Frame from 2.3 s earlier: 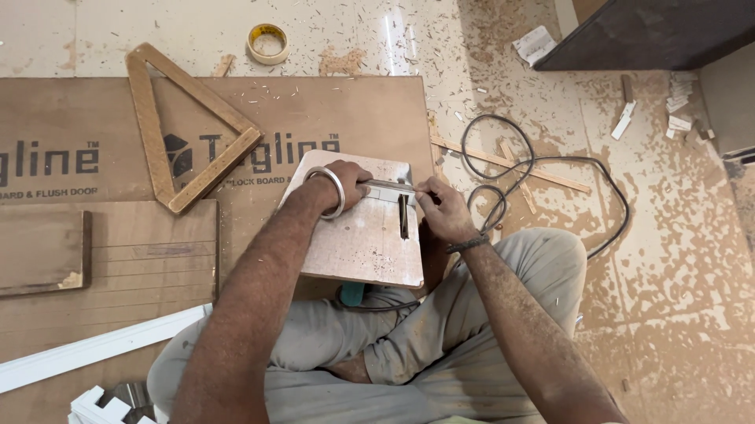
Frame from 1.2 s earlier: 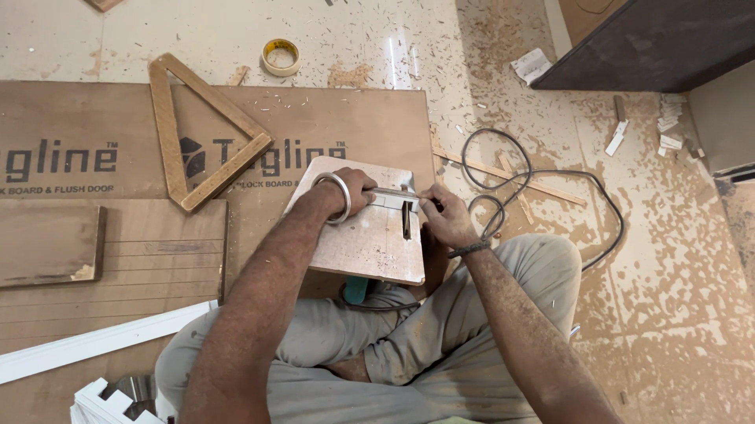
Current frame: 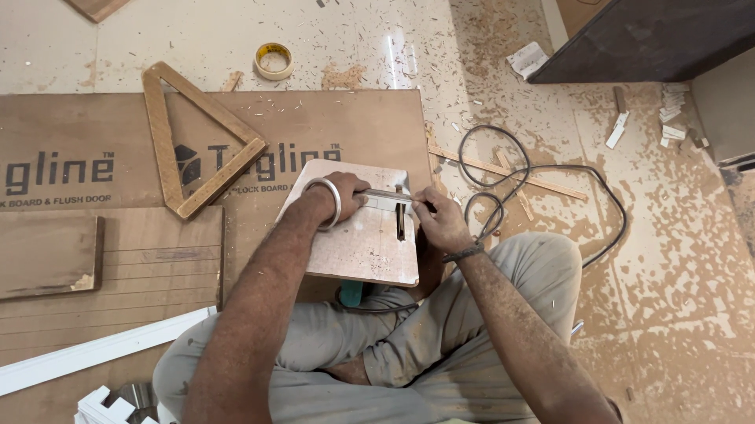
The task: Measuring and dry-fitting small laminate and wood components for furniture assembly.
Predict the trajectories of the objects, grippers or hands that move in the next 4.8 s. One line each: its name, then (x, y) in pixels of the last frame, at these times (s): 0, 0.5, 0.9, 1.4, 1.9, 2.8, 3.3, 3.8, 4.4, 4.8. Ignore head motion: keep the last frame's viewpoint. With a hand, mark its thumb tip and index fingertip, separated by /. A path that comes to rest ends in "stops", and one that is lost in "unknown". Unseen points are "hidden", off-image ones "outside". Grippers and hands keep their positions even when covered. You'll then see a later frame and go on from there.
stack of white notched laminate strips: (383, 200) (384, 198) (385, 195) (380, 187) (384, 159) (402, 210) (399, 197) (400, 208) stops
left hand: (364, 199)/(369, 190) (365, 196)/(369, 187) (366, 195)/(369, 185) (360, 186)/(363, 177) (366, 158)/(364, 154) (379, 210)/(377, 198) (377, 194)/(377, 196) (377, 204)/(384, 204) stops
right hand: (415, 203)/(417, 200) (414, 203)/(416, 200) (416, 201)/(417, 197) (408, 189)/(410, 188) (418, 157)/(418, 157) (452, 208)/(443, 211) (433, 196)/(432, 205) (434, 206)/(428, 208) stops

